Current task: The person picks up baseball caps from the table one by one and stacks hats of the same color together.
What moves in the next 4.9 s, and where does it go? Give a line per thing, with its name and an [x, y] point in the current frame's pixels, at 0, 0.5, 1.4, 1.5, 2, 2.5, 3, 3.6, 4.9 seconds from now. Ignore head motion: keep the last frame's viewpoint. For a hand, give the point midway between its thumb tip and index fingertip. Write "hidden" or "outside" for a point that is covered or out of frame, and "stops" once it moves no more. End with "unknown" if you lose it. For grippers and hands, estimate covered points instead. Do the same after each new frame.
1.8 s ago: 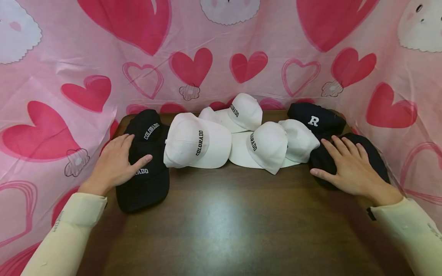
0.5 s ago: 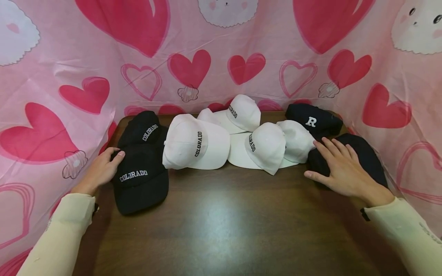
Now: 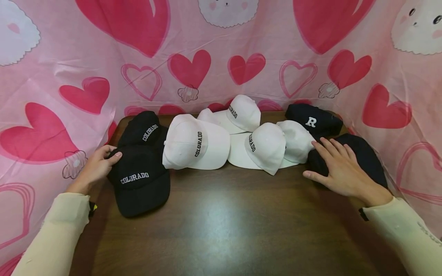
black Colorado cap: [140, 179] [140, 180] [133, 181] [132, 181] [127, 176] [126, 173] [134, 174] [146, 183] [179, 192]
left hand: [117, 153] [118, 153] [109, 150] [108, 148] [99, 143] [92, 139] [101, 140] [121, 145] [164, 157]

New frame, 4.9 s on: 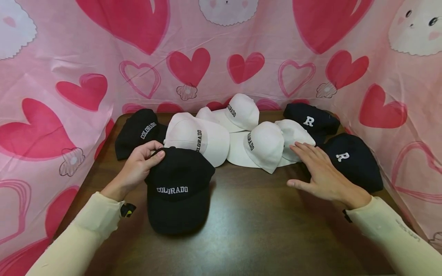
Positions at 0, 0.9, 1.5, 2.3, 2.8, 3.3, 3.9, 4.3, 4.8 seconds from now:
black Colorado cap: [178, 189] [191, 192] [197, 193] stops
left hand: [163, 155] [181, 159] [185, 161] [185, 160] [185, 159] [179, 158] [172, 157] [166, 154] [161, 143]

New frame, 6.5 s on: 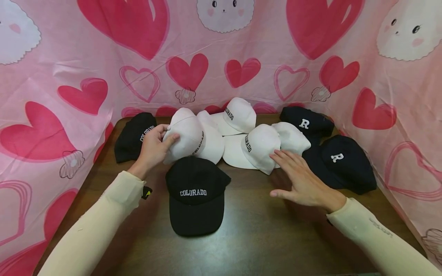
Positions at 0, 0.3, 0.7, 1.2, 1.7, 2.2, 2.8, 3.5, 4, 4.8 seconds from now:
white Colorado cap: [193, 137] [195, 136] [196, 134] [197, 129] [202, 126] [218, 133] [232, 156] [241, 173] [245, 180] [256, 191]
left hand: [176, 132] [182, 128] [184, 125] [186, 120] [191, 118] [206, 121] [225, 137] [243, 153] [250, 158] [265, 162]
right hand: [272, 176] [270, 174] [269, 174] [270, 173] [272, 173] [273, 172] [277, 169] [280, 166] [282, 166] [287, 163]

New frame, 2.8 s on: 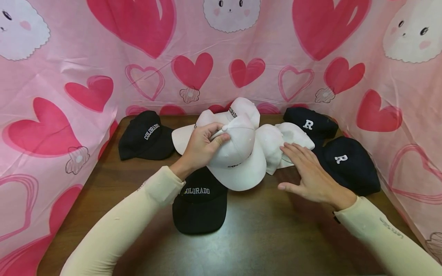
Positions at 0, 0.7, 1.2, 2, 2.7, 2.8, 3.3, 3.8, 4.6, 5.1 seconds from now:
white Colorado cap: [236, 155] [245, 172] [249, 179] [260, 190] stops
left hand: [230, 136] [247, 152] [254, 157] [269, 162] [260, 159] [261, 159] [264, 156] [264, 152] [250, 144] [238, 141]
right hand: [281, 169] [284, 166] [286, 166] [291, 163] [290, 164] [289, 164] [288, 166] stops

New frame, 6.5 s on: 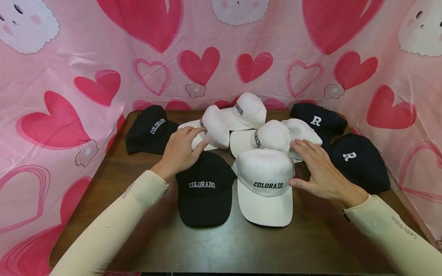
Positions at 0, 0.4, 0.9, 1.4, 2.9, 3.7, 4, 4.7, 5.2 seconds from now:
black Colorado cap: [151, 131] [151, 131] [151, 131] [151, 131] [151, 131] [152, 130] [151, 130] [142, 128] [134, 130]
left hand: [205, 135] [191, 132] [177, 129] [163, 124] [131, 122] [129, 126] [127, 126] [120, 113] [116, 108]
right hand: [291, 165] [290, 165] [291, 166] [294, 167] [300, 169] stops

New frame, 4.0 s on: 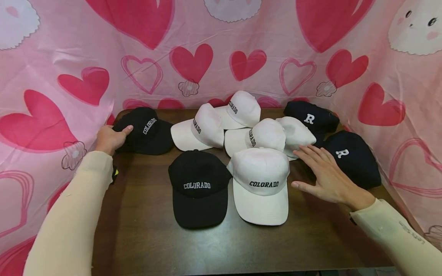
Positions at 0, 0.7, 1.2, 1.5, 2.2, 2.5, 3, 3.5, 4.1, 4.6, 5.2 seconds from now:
black Colorado cap: [144, 132] [136, 130] [129, 132] [124, 131] [132, 132] [140, 134] [149, 145] [162, 154] [179, 165] [188, 176] [196, 187]
left hand: [117, 126] [109, 113] [105, 108] [104, 105] [115, 97] [118, 97] [131, 102] [144, 108] [160, 121] [172, 134] [183, 149]
right hand: [296, 169] [295, 169] [295, 169] [293, 170] [294, 170] [293, 170] [292, 169] [290, 169] stops

